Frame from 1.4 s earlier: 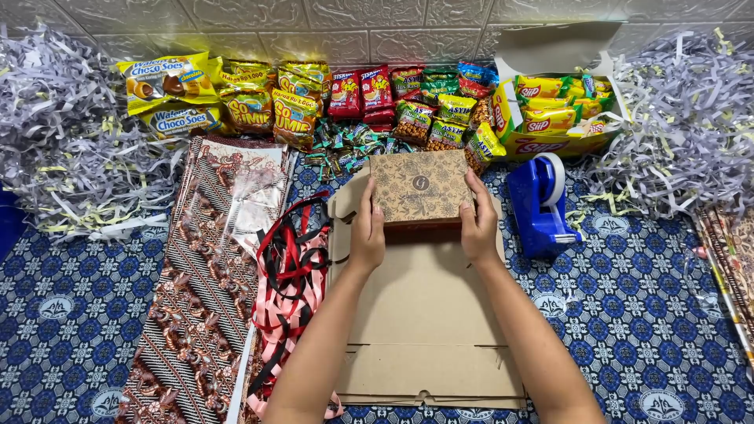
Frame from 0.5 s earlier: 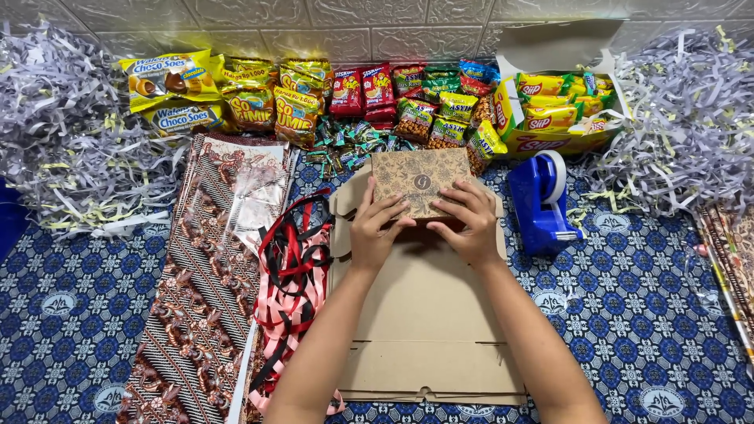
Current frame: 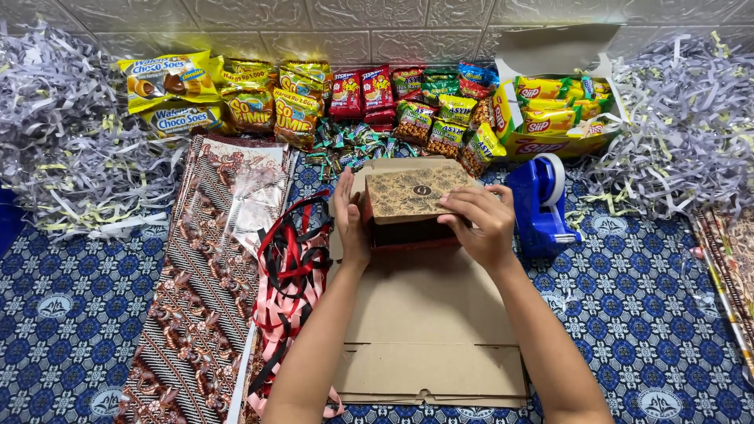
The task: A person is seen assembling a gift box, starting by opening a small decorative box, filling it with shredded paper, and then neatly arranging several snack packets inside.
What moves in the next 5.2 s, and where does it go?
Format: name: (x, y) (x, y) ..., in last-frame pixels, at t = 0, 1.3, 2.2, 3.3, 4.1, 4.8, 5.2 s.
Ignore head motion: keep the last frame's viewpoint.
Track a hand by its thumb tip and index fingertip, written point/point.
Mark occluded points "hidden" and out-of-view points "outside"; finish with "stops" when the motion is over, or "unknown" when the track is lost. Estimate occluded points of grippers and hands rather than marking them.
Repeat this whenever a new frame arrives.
small patterned cardboard gift box: (418, 210) (426, 227) stops
bunch of shredded paper: hidden hidden hidden (626, 223) (603, 296) (602, 271) (600, 290)
left hand: (349, 205)/(343, 173) (376, 205)/(382, 202) (380, 203)/(387, 191) (608, 227)/(618, 246) (614, 268)/(611, 274) (605, 293)/(586, 286) (586, 307)/(573, 293)
right hand: (433, 220)/(438, 206) (436, 194)/(436, 179) (600, 171)/(656, 132) (601, 276)/(608, 254) (600, 275)/(598, 243) (644, 204)/(644, 191) (689, 169)/(673, 167)

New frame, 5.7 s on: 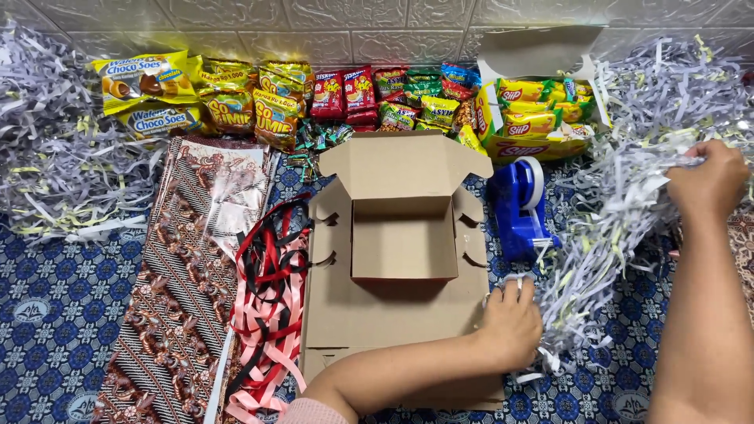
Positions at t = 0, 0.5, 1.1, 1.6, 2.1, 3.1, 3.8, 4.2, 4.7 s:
bunch of shredded paper: (565, 304) (574, 320) (545, 337) (526, 329) (525, 330) (528, 363) (436, 242) (412, 240) (407, 238)
left hand: (525, 342)/(526, 310) (580, 366)/(587, 321) (529, 371)/(544, 361) (524, 361)/(525, 350) (524, 350)/(513, 343) (541, 367)/(543, 351) (425, 235)/(414, 222) (381, 252)/(397, 222) (386, 250)/(389, 235)
right hand: (688, 179)/(687, 162) (580, 241)/(608, 201) (700, 171)/(711, 151) (611, 211)/(620, 180) (615, 275)/(590, 239) (589, 304)/(568, 281) (480, 295)/(474, 279) (496, 290)/(490, 285) (410, 244)/(404, 243)

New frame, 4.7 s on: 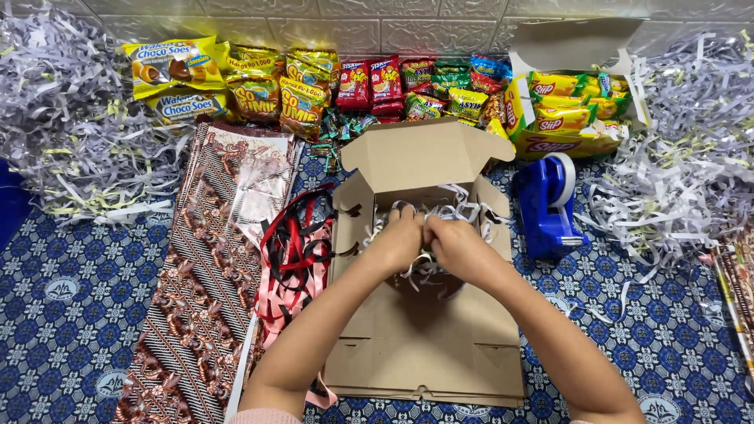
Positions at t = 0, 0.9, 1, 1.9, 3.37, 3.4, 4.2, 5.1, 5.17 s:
left hand: (408, 244)/(411, 229) (419, 222)/(420, 224) (414, 223)/(421, 229) (407, 248)/(409, 226) (412, 244)/(424, 223) (413, 241)/(425, 222) (408, 231)/(419, 193) (411, 232)/(417, 203) (407, 239)/(409, 214)
right hand: (436, 239)/(430, 238) (443, 282)/(438, 256) (435, 297)/(451, 272) (474, 226)/(483, 198) (441, 240)/(436, 213) (444, 239)/(439, 210) (429, 231)/(426, 224) (458, 220)/(432, 193) (454, 229)/(431, 203)

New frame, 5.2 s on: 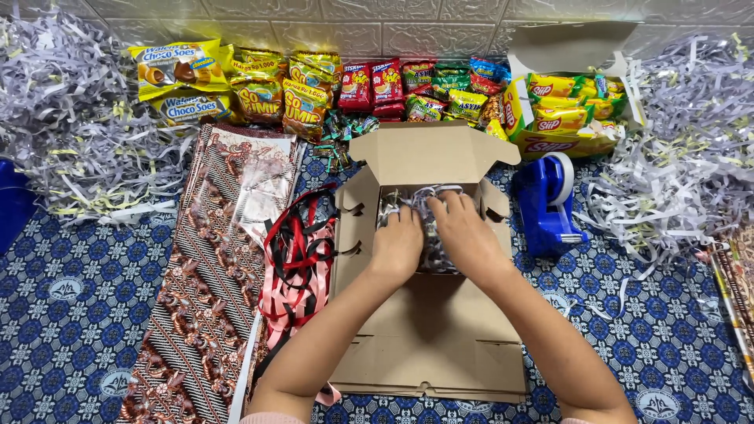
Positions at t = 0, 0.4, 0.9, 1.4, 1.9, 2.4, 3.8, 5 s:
bunch of shredded paper: (429, 227) (430, 228) (432, 229) (428, 228) (429, 227) (435, 229) (430, 228) (431, 261)
yellow Walens Choco Soes packet: (179, 67) (179, 67) (179, 67) (179, 67) (179, 67) (179, 67) (179, 67) (169, 35)
left hand: (409, 237)/(411, 213) (422, 256)/(423, 216) (383, 240)/(409, 219) (386, 262)/(389, 267) (413, 233)/(410, 218) (405, 270)/(420, 225) (407, 215)/(412, 209) (148, 58)/(122, 53)
right hand: (455, 226)/(432, 201) (447, 243)/(439, 211) (488, 280)/(478, 262) (455, 248)/(450, 243) (431, 256)/(429, 221) (484, 220)/(466, 200) (451, 246)/(440, 247) (478, 240)/(467, 231)

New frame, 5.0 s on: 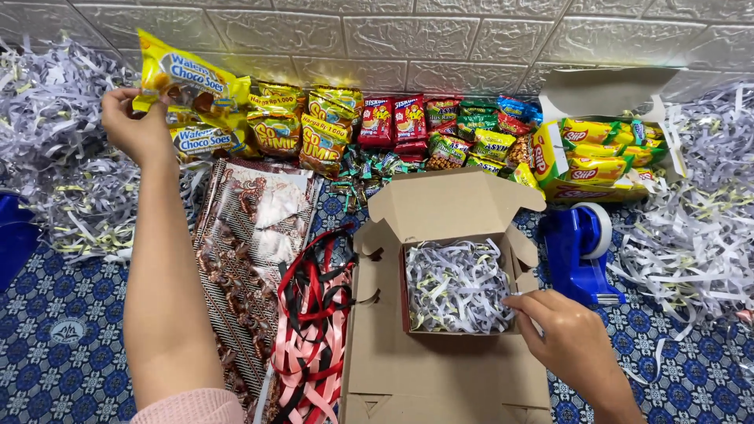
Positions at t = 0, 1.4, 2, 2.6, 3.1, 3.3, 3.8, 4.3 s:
small patterned cardboard gift box: (455, 273) (466, 293) stops
yellow Walens Choco Soes packet: (191, 85) (500, 313) (467, 302) (472, 301) (474, 306) (478, 310) (476, 307) (470, 309)
left hand: (165, 98)/(139, 95) (438, 286)/(414, 252) (436, 294)/(419, 263) (439, 295)/(419, 269) (438, 298)/(417, 275) (437, 298)/(418, 274) (417, 281)/(418, 272) (519, 390)/(501, 339)
right hand: (519, 313)/(508, 301) (524, 287)/(544, 265) (482, 284)/(501, 265) (524, 272)/(521, 265) (523, 285)/(525, 270) (533, 287)/(527, 268) (531, 287)/(531, 268) (520, 289)/(516, 279)

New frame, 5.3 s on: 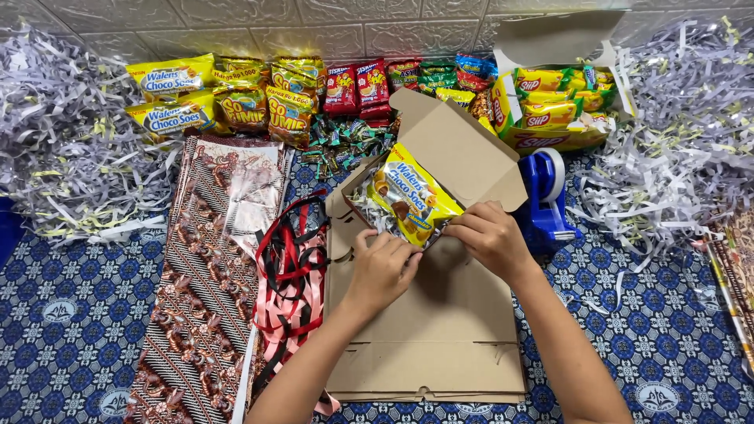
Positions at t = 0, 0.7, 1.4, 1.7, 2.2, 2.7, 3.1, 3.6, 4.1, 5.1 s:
small patterned cardboard gift box: (415, 191) (416, 191) (419, 192) (418, 194) (424, 207) (421, 213) stops
yellow Walens Choco Soes packet: (412, 194) (413, 193) (415, 194) (415, 194) (422, 211) (420, 215) (420, 210) stops
small yellow Asyik snack packet: (487, 125) (487, 125) hidden hidden hidden hidden hidden hidden (482, 168) (530, 165)
left hand: (418, 255)/(417, 252) (430, 253)/(433, 233) (426, 249)/(420, 244) (394, 220)/(396, 207) (382, 219)/(366, 202) (373, 218)/(377, 206) (389, 223)/(387, 214) (380, 238)/(378, 229) (385, 239)/(388, 229) (381, 224)/(365, 189)
right hand: (452, 226)/(450, 233) (467, 222)/(453, 222) (462, 238)/(450, 231) (442, 250)/(453, 236) (478, 228)/(475, 210) (450, 217)/(461, 199) (437, 230)/(436, 200) (432, 225)/(430, 198) (489, 187)/(489, 176) (508, 209)/(539, 183)

